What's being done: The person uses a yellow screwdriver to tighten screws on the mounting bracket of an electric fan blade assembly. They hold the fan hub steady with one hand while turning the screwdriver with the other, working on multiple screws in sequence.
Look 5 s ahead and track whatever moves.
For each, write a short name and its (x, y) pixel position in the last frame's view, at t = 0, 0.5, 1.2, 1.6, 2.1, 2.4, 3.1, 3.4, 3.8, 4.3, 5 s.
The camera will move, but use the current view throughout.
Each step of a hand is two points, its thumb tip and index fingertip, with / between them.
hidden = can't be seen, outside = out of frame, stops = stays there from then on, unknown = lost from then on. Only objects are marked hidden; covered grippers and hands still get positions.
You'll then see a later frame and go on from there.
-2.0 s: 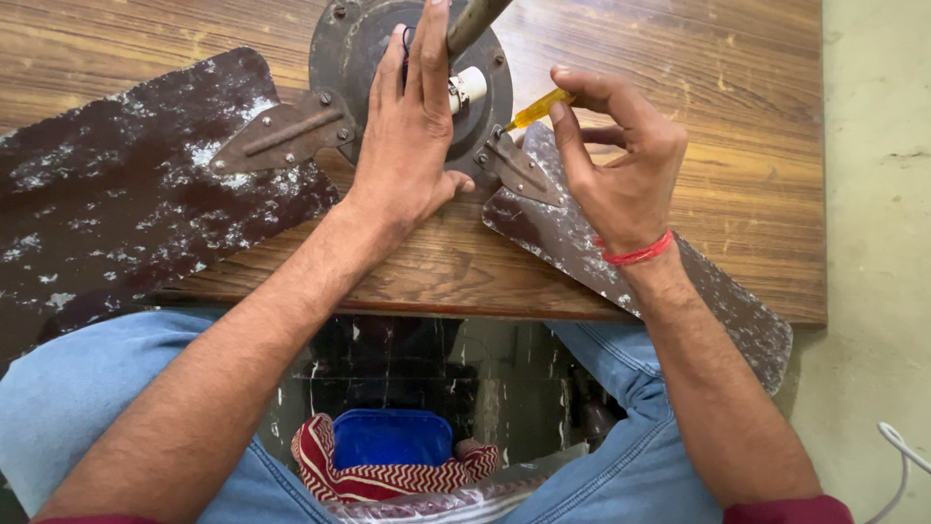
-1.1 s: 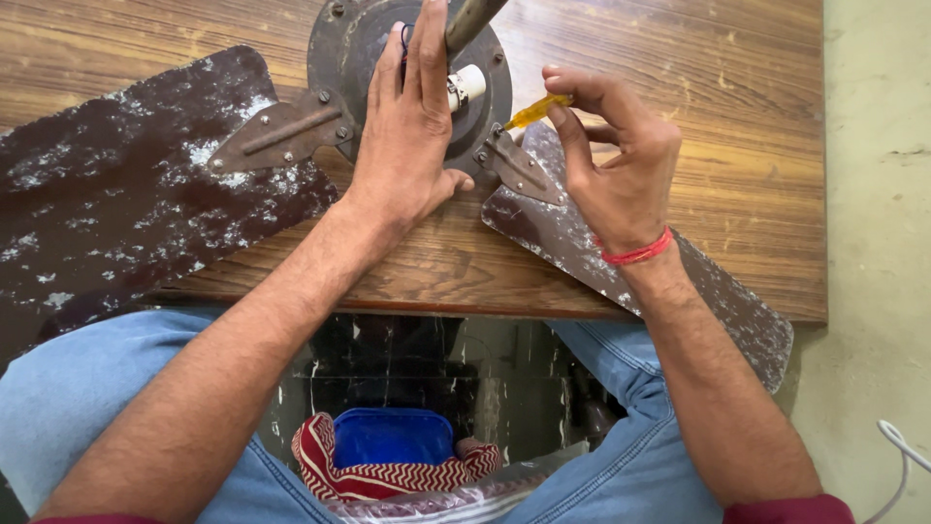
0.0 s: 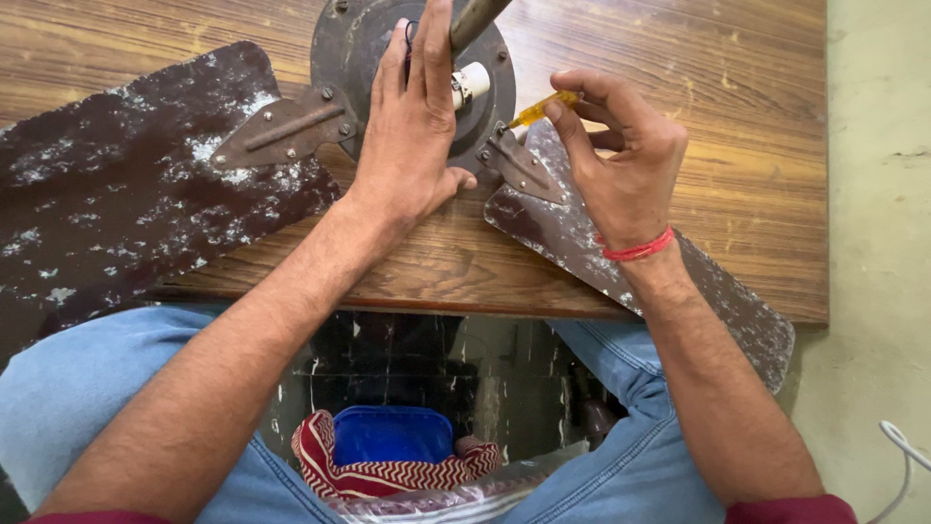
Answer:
right hand: (551, 104)/(559, 75) (549, 103)/(549, 84) (540, 114)/(541, 85) (552, 105)/(557, 77) (547, 107)/(551, 78) (550, 106)/(553, 87) (546, 107)/(554, 79) (556, 100)/(558, 82) (561, 100)/(558, 75) (556, 98)/(560, 78) (550, 102)/(554, 86)

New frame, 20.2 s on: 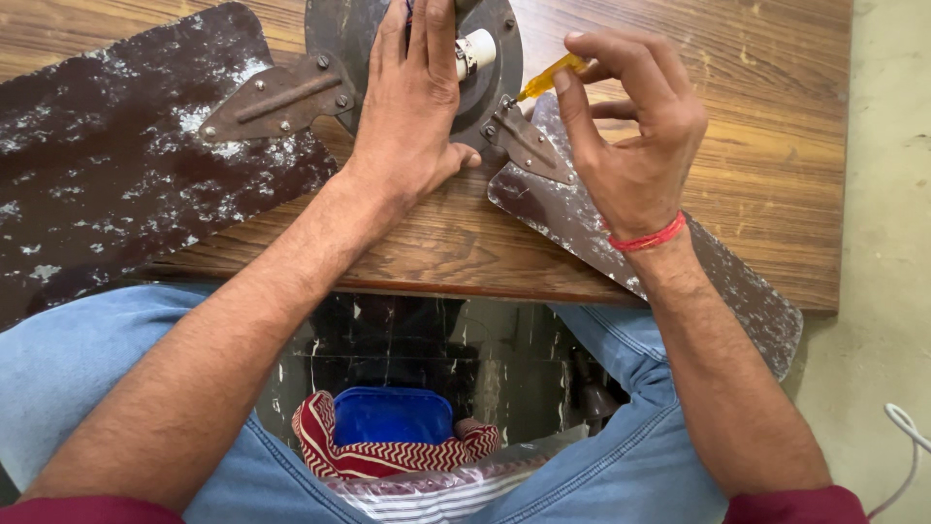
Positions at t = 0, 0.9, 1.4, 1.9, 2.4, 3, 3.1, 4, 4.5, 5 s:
yellow screwdriver: (553, 76) (552, 79) (556, 73) (558, 75) (554, 78) (564, 70) (564, 70) (604, 118) (561, 132) hidden
right hand: (561, 73)/(574, 51) (559, 76)/(567, 59) (565, 68)/(573, 34) (571, 75)/(578, 42) (560, 70)/(568, 48) (576, 70)/(581, 28) (577, 64)/(585, 23) (599, 63)/(586, 63) (522, 143)/(531, 113) (498, 202)/(532, 120)

